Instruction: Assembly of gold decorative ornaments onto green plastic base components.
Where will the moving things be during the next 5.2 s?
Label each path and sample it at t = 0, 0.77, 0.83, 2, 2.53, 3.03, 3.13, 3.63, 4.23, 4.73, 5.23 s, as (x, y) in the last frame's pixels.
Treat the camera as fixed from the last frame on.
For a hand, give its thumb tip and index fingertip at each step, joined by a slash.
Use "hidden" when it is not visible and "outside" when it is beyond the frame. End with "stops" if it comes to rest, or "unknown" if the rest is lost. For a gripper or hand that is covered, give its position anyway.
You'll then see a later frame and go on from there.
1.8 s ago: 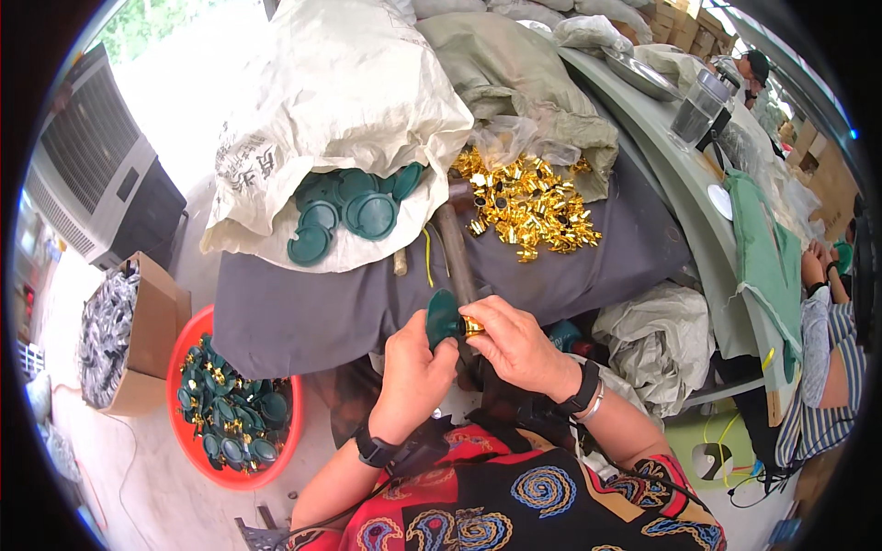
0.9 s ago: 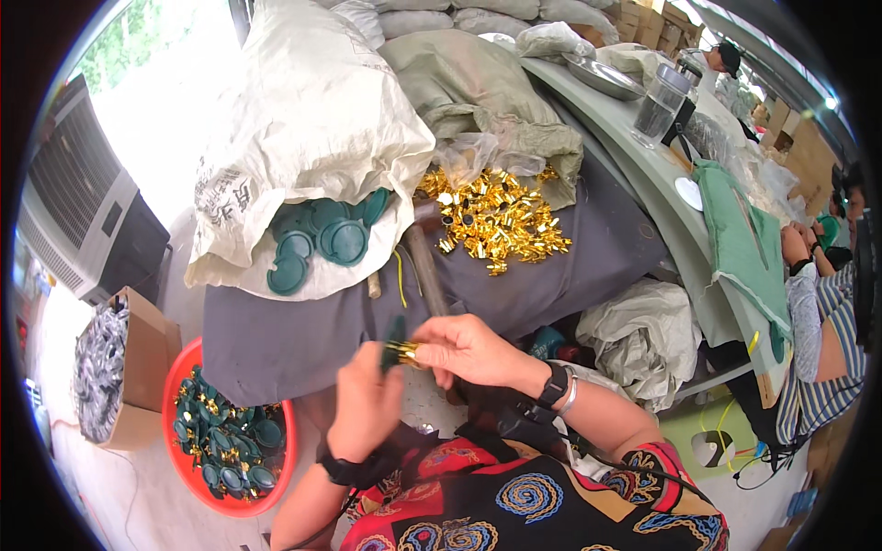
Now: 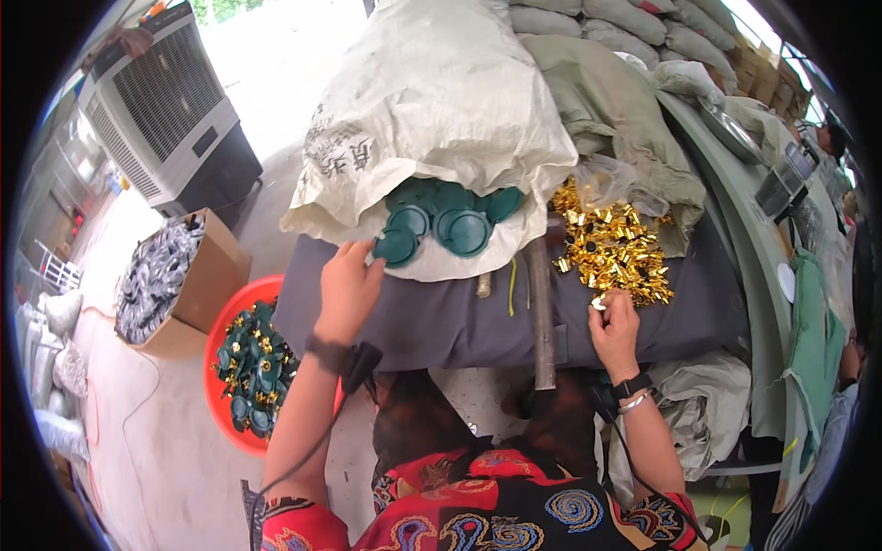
green plastic disc: (395, 247) (517, 351) (527, 360) (536, 368) (349, 325) hidden hidden hidden hidden hidden hidden
gold ornament: (601, 303) (569, 334) (561, 350) (547, 374) (349, 315) hidden hidden hidden hidden hidden hidden
green plastic disc: (408, 223) (408, 223) (408, 223) (408, 223) (408, 223) (408, 223) (408, 223) (420, 243) (487, 320) (513, 366) (508, 360)
gold ornament: hidden hidden hidden hidden hidden hidden hidden (598, 296) (576, 326) (532, 362) hidden
left hand: (377, 262)/(372, 244) (505, 345)/(512, 348) (520, 361)/(528, 361) (528, 398)/(531, 372) (341, 334)/(347, 323) (292, 290)/(277, 273) (358, 269)/(349, 249) (418, 257)/(407, 243) (473, 321)/(479, 314) (520, 377)/(528, 368) (496, 381)/(503, 356)
right hand: (595, 310)/(604, 303) (577, 339)/(573, 320) (569, 355)/(562, 334) (537, 380)/(542, 370) (581, 306)/(596, 292) (600, 294)/(607, 292) (600, 295)/(608, 294) (592, 304)/(602, 296) (575, 333)/(570, 316) (528, 375)/(529, 352) (513, 357)/(507, 362)

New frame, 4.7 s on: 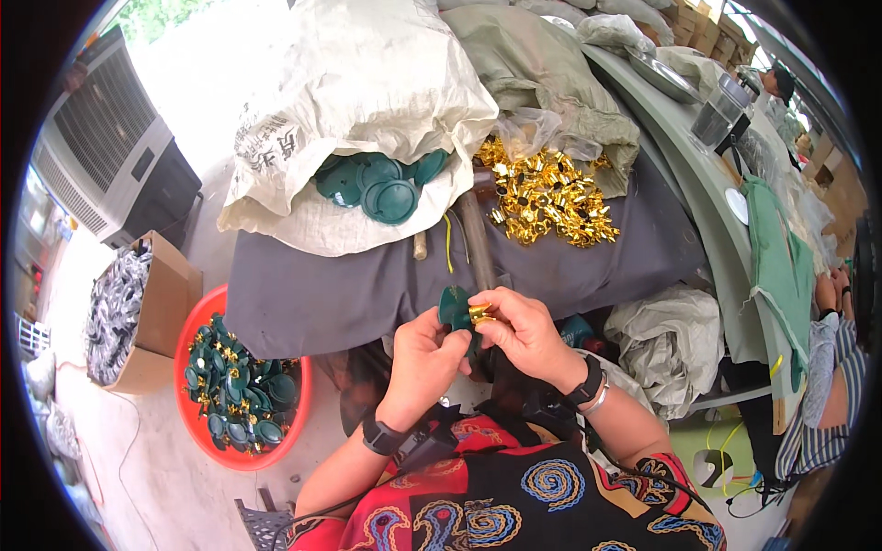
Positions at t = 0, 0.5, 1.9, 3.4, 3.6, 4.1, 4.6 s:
green plastic disc: (390, 200) (390, 200) (399, 197) (457, 310) (390, 295) hidden hidden
gold ornament: hidden hidden (525, 252) hidden (407, 303) hidden hidden
left hand: (469, 331)/(477, 320) (447, 340)/(449, 312) (402, 217)/(392, 207) (460, 343)/(461, 316) (384, 321)/(386, 319) (195, 329)/(190, 328) (334, 206)/(320, 196)
right hand: (478, 327)/(475, 304) (460, 313)/(456, 320) (522, 259)/(520, 232) (465, 326)/(462, 322) (470, 288)/(472, 276) (503, 249)/(512, 230) (511, 252)/(517, 238)

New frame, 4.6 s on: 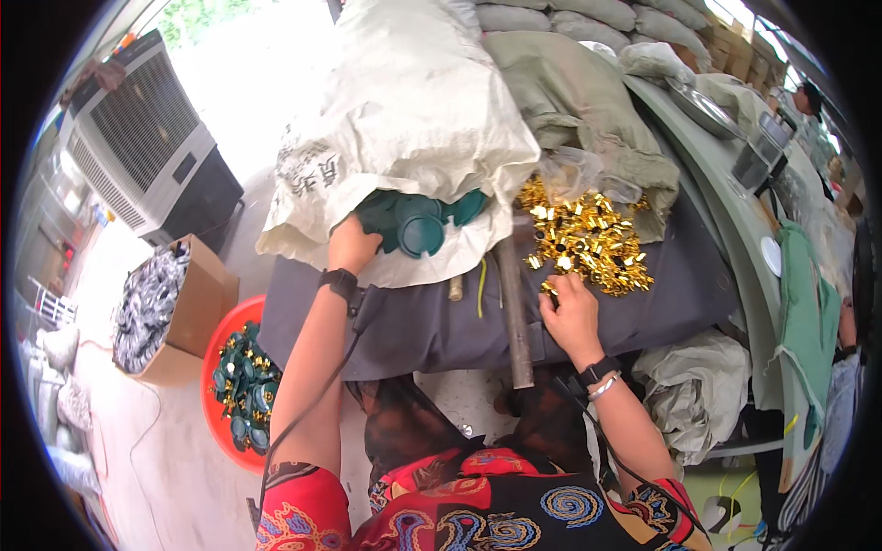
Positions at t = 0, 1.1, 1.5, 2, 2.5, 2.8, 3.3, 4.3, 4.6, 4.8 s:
green plastic disc: (375, 229) (476, 364) (474, 360) (226, 331) hidden hidden hidden hidden hidden hidden
gold ornament: (549, 288) (503, 362) (342, 341) (237, 317) hidden hidden hidden hidden hidden hidden
green plastic disc: (420, 234) (420, 234) (420, 234) (420, 234) (416, 244) (419, 238) (411, 286) (468, 368) stops
left hand: (373, 235)/(359, 224) (486, 377)/(492, 375) (494, 392)/(482, 362) (235, 325)/(233, 324) (416, 259)/(404, 238) (435, 254)/(416, 248) (414, 296)/(406, 298) (478, 383)/(488, 375) (474, 388)/(482, 381) (472, 391)/(478, 382)
right hand: (545, 295)/(552, 282) (504, 370)/(497, 351) (496, 366)/(489, 360) (578, 296)/(576, 291) (560, 296)/(564, 291) (562, 291)/(572, 276) (535, 261)/(536, 258) (495, 379)/(487, 357) (493, 388)/(488, 363) (492, 389)/(487, 365)

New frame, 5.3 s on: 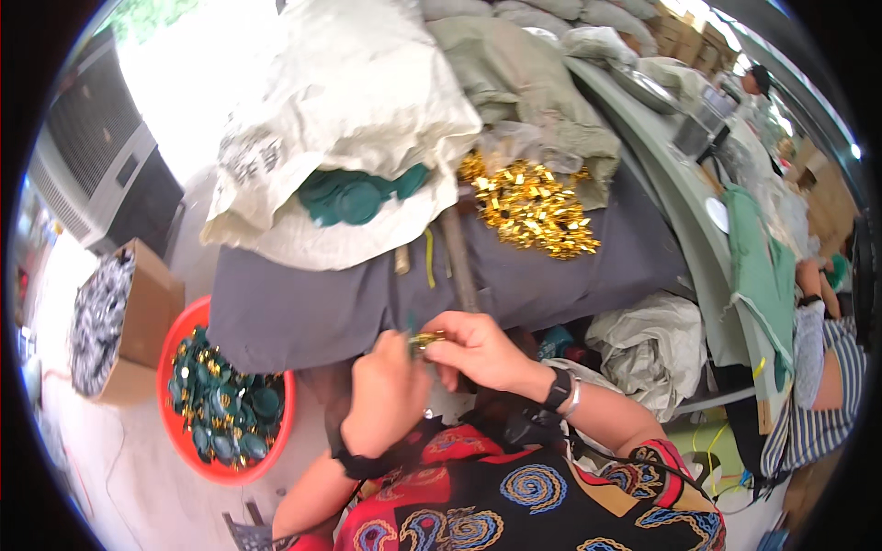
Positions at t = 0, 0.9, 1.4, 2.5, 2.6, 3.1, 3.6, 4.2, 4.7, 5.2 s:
green plastic disc: (358, 201) (358, 201) (359, 191) (448, 316) (448, 323) (455, 324) (230, 326) hidden hidden hidden
gold ornament: hidden hidden hidden (476, 318) (474, 323) (472, 325) (230, 313) hidden hidden hidden
green plastic disc: hidden hidden hidden hidden hidden hidden hidden hidden (308, 203) (335, 242)
left hand: (412, 361)/(411, 334) (292, 269)/(287, 254) (357, 216)/(342, 182) (449, 331)/(457, 331) (453, 339)/(462, 337) (464, 353)/(459, 333) (230, 335)/(234, 327) (259, 263)/(255, 251) (311, 214)/(302, 200) (337, 244)/(340, 247)
right hand: (428, 343)/(421, 340) (513, 253)/(526, 243) (501, 255)/(507, 244) (477, 325)/(469, 307) (476, 331)/(467, 314) (465, 333)/(462, 320) (488, 264)/(496, 237) (480, 266)/(485, 259) (480, 260)/(494, 252) (491, 263)/(493, 251)

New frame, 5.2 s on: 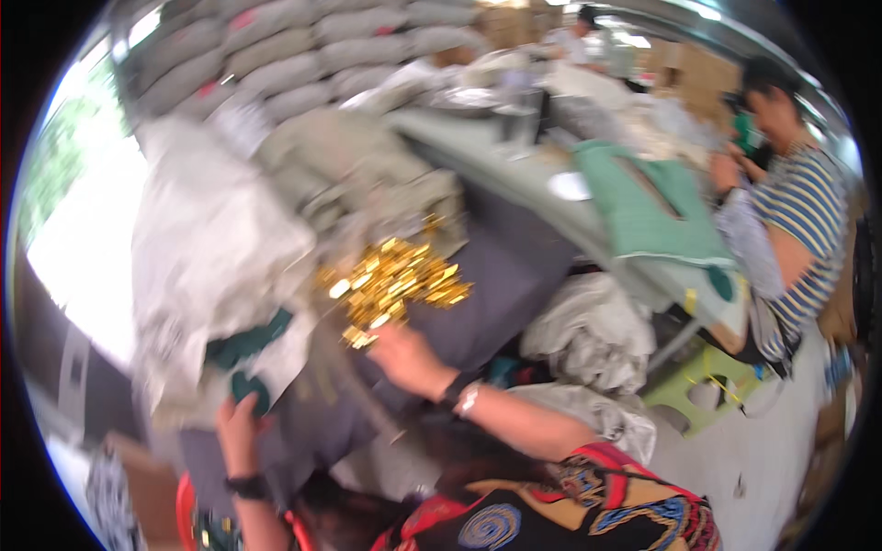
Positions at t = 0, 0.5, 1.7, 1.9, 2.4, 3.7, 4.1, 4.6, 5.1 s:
green plastic disc: (249, 394) (344, 432) (191, 537) (194, 508) hidden hidden hidden hidden hidden
gold ornament: (369, 335) (364, 425) (188, 540) (191, 511) hidden hidden hidden hidden hidden
green plastic disc: hidden hidden hidden hidden (277, 318) (313, 444) (324, 460) (303, 480) (313, 491)
gold ornament: hidden hidden (349, 339) (360, 337) (349, 340) (342, 417) (351, 439) (318, 471) (334, 478)
left hand: (251, 395)/(256, 396) (355, 441)/(357, 440) (196, 536)/(189, 534) (198, 514)/(179, 508) (353, 351)/(337, 330) (315, 437)/(319, 431) (349, 459)/(348, 441) (313, 489)/(318, 474) (331, 501)/(331, 480)
right hand: (375, 355)/(372, 344) (370, 433)/(354, 415) (360, 350)/(353, 331) (369, 348)/(363, 333) (369, 356)/(359, 330) (345, 424)/(337, 416) (354, 447)/(343, 435) (324, 484)/(313, 465) (343, 489)/(326, 475)

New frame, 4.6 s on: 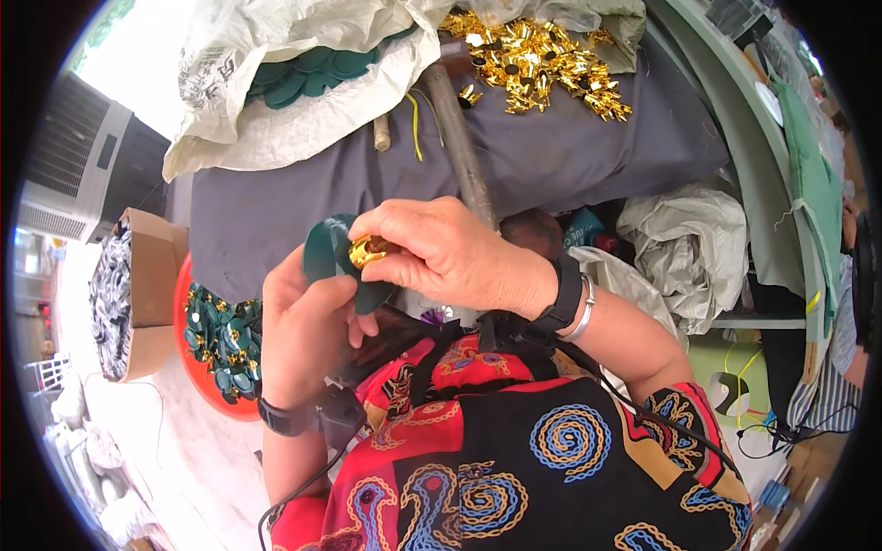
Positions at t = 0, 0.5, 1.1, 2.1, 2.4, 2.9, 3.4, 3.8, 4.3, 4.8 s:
green plastic disc: (342, 262) (350, 284) (375, 251) (288, 264) hidden hidden hidden hidden hidden hidden
gold ornament: (367, 252) (385, 271) (415, 244) (339, 255) hidden hidden hidden hidden hidden hidden
left hand: (346, 281)/(363, 258) (366, 306)/(376, 271) (399, 281)/(400, 260) (310, 291)/(304, 271) (179, 346)/(180, 342) (419, 261)/(413, 260) (642, 254)/(639, 250) (639, 286)/(637, 284) (498, 300)/(495, 299) (405, 282)/(402, 288)
right hand: (367, 277)/(363, 240) (391, 291)/(374, 263) (421, 260)/(413, 230) (384, 274)/(367, 230) (458, 163)/(458, 146) (508, 116)/(511, 124) (483, 139)/(490, 133) (487, 155)/(489, 141) (474, 143)/(491, 146) (474, 145)/(478, 144)

